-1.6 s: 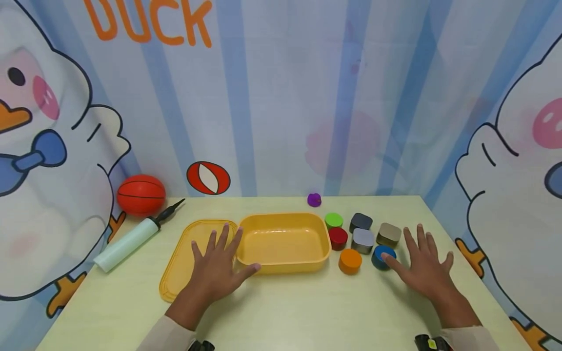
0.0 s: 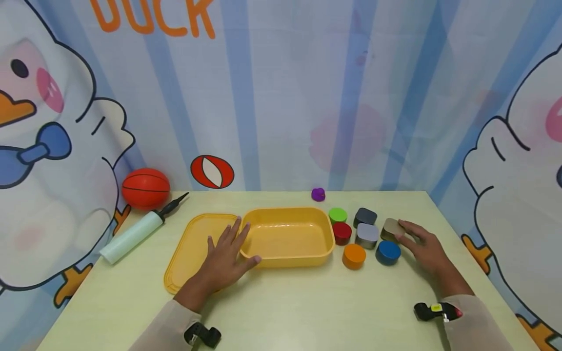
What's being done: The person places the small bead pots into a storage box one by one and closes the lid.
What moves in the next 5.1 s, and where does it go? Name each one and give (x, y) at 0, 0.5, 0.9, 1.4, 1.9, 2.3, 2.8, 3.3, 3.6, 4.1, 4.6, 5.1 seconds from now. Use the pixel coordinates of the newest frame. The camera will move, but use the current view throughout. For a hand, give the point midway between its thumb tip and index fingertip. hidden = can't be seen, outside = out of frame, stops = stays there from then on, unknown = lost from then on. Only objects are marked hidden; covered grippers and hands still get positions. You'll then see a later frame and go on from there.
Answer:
tan square bead pot: (392, 229) (392, 230) (392, 230) (392, 229) (396, 223) (392, 217) (376, 212) (358, 209) (339, 206) (313, 207) (294, 211) (282, 217)
right hand: (388, 224) (387, 225) (387, 225) (389, 224) (391, 219) (388, 215) (374, 211) (357, 208) (341, 205) (316, 205) (299, 210) (286, 214)

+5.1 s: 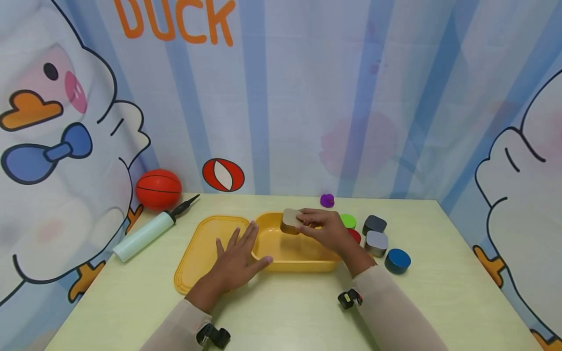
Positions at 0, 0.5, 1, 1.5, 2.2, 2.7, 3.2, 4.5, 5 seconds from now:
tan square bead pot: (292, 221) (281, 228) (274, 233) (270, 236) stops
right hand: (296, 218) (286, 224) (276, 228) (274, 230) (273, 228) (272, 229) (272, 228) (299, 224) (318, 220)

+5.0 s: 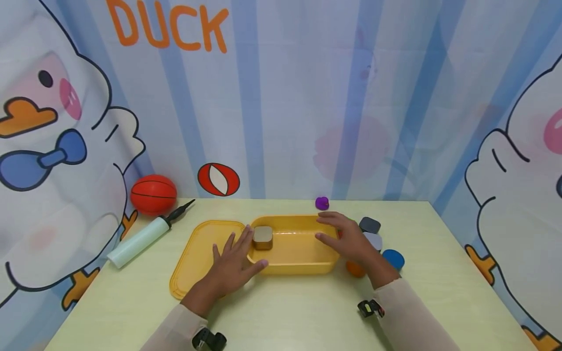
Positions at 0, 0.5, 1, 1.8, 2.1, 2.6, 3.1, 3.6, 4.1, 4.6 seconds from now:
lavender square bead pot: (374, 241) (374, 241) (374, 241) (374, 241) (370, 243) (370, 243) (370, 243) (370, 242) (369, 234) (361, 226)
right hand: (313, 223) (338, 219) (354, 225) (366, 231) (366, 234) (365, 238) (365, 239) (366, 237) (366, 230) (357, 227)

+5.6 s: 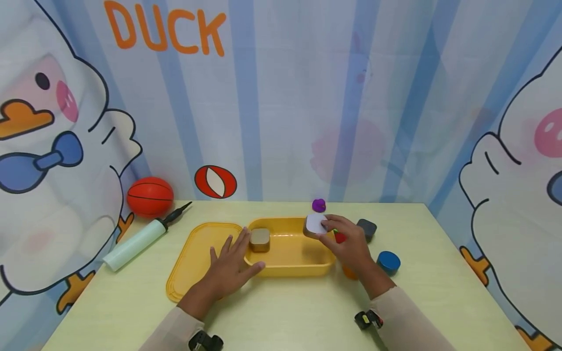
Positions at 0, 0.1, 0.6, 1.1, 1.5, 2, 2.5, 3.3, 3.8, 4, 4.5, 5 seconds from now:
lavender square bead pot: (315, 225) (311, 226) (298, 231) (288, 242) (282, 249) (273, 251) (265, 253) (260, 254) stops
right hand: (316, 226) (313, 227) (301, 230) (291, 239) (284, 247) (276, 248) (268, 250) (265, 251) (266, 251) (267, 251) (272, 247) (288, 242)

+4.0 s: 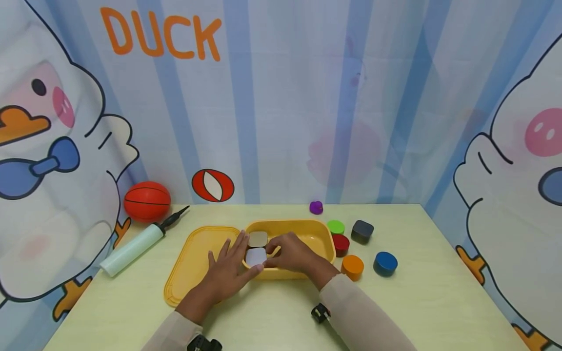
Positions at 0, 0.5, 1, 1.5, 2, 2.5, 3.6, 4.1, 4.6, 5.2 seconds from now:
right hand: (265, 254) (270, 249) (286, 244) (300, 237) (315, 228) (328, 223) (351, 223) (359, 226) stops

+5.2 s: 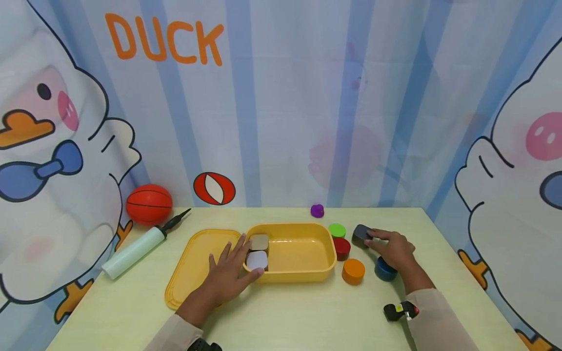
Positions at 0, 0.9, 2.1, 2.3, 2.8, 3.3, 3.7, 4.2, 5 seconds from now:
dark gray square bead pot: (362, 236) (361, 237) (352, 223) (347, 221) (335, 219) (318, 218) (308, 223) (298, 230) (284, 238)
right hand: (360, 232) (359, 232) (352, 221) (348, 220) (337, 218) (322, 218) (312, 222) (304, 228) (290, 233)

